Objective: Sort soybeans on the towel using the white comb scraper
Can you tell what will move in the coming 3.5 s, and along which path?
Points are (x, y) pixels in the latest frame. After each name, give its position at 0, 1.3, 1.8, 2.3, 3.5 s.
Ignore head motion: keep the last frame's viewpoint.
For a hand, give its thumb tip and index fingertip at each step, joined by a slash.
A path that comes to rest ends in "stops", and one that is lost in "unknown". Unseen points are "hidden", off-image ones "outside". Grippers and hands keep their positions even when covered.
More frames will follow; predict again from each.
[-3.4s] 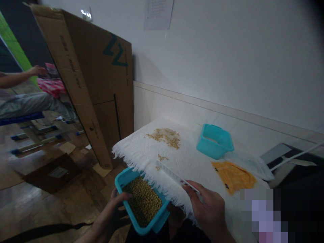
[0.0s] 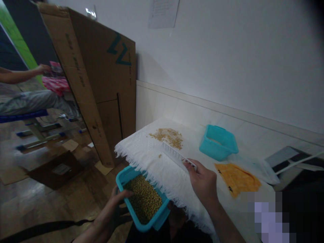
teal plastic tub of soybeans: (143, 198) hidden hidden (147, 207) (149, 207)
white comb scraper: (177, 156) (197, 143) (191, 146) (183, 146) (179, 151)
small bunch of loose soybeans: hidden (178, 145) (180, 144) (176, 149) (171, 155)
right hand: (185, 162)/(183, 162) (200, 145)/(200, 147) (197, 151)/(193, 153) (191, 152)/(187, 151) (186, 155)/(182, 155)

